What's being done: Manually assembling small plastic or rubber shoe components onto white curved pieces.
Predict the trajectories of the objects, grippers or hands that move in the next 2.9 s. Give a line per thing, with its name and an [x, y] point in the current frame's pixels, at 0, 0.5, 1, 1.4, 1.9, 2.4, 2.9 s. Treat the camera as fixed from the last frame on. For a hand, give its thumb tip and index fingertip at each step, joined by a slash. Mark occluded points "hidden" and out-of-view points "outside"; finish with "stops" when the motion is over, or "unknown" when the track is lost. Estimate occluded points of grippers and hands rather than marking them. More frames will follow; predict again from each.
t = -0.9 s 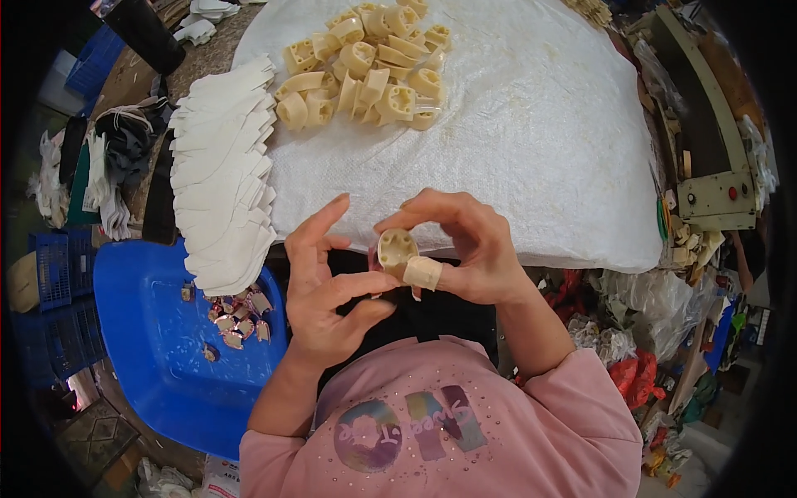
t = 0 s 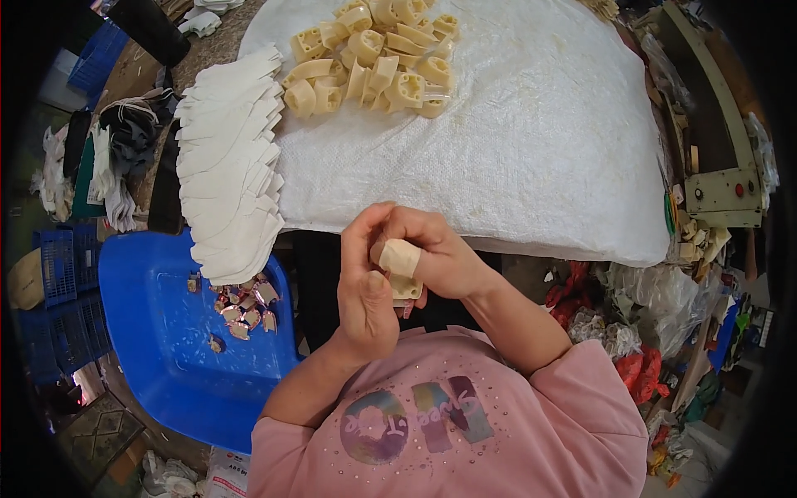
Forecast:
beige plastic shoe heel with metallic pink wrap: [401, 281] [385, 257] [377, 246] [374, 240] [371, 236] [391, 258] [393, 259]
left hand: [366, 275]/[382, 198] [364, 243]/[361, 209] [379, 258]/[359, 189] [285, 229]/[360, 174] [388, 286]/[350, 194] [395, 269]/[382, 227] [403, 260]/[374, 230]
right hand: [380, 248]/[375, 258] [388, 261]/[360, 233] [401, 232]/[361, 216] [416, 215]/[361, 205] [380, 249]/[385, 218] [407, 221]/[399, 235] [412, 229]/[389, 231]

